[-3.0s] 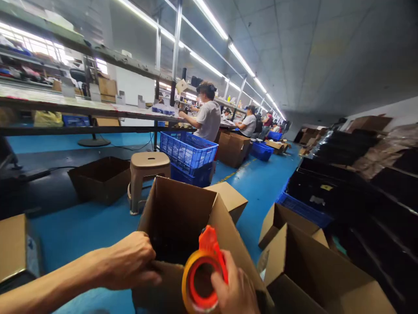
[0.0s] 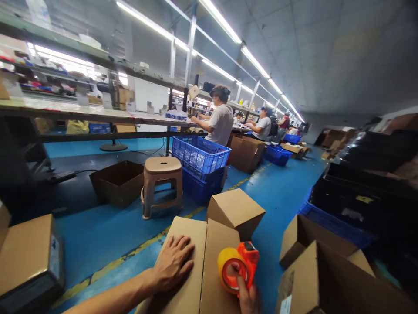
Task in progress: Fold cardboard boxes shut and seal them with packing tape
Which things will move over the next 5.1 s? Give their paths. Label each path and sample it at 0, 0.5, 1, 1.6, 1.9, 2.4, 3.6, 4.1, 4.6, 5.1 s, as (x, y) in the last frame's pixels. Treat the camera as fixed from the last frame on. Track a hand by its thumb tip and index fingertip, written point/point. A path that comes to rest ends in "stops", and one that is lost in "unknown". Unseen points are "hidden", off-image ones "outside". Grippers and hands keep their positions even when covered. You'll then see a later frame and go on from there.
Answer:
large brown cardboard box: (199, 270) (200, 263) (192, 275) (189, 281) (187, 281) (183, 280) stops
orange tape dispenser with tape roll: (238, 267) (243, 285) (248, 307) (230, 283) (216, 265) (210, 258) (195, 261) (191, 265) (189, 264) (225, 285)
left hand: (193, 260)/(196, 247) (207, 229)/(204, 219) (180, 232)/(171, 234) (173, 247)/(166, 242) (172, 244)/(167, 237) (172, 246)/(166, 235) (185, 238)/(180, 248) (160, 239)/(158, 247) (158, 243)/(157, 231) (173, 278)/(183, 245)

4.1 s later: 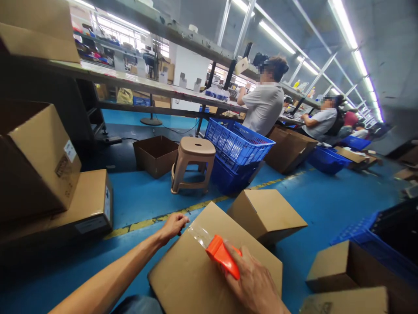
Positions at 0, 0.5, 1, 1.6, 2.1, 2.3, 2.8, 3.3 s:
orange tape dispenser with tape roll: (223, 256) (222, 254) (262, 293) outside outside outside outside outside
left hand: (192, 219)/(189, 225) (189, 221)/(188, 209) (204, 262)/(215, 233) outside/(277, 296) outside outside outside (254, 277)/(263, 262)
right hand: (233, 269)/(225, 243) (232, 270)/(224, 240) outside/(256, 275) outside outside outside outside/(316, 312) outside

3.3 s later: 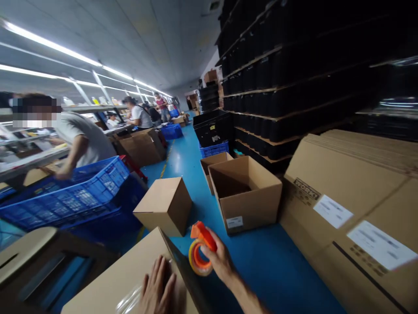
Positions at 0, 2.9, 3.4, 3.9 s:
large brown cardboard box: (134, 281) (126, 309) (119, 308) (125, 310)
orange tape dispenser with tape roll: (202, 248) hidden outside (244, 300)
left hand: (166, 277)/(165, 256) (162, 228)/(164, 232) (164, 227)/(165, 232) outside

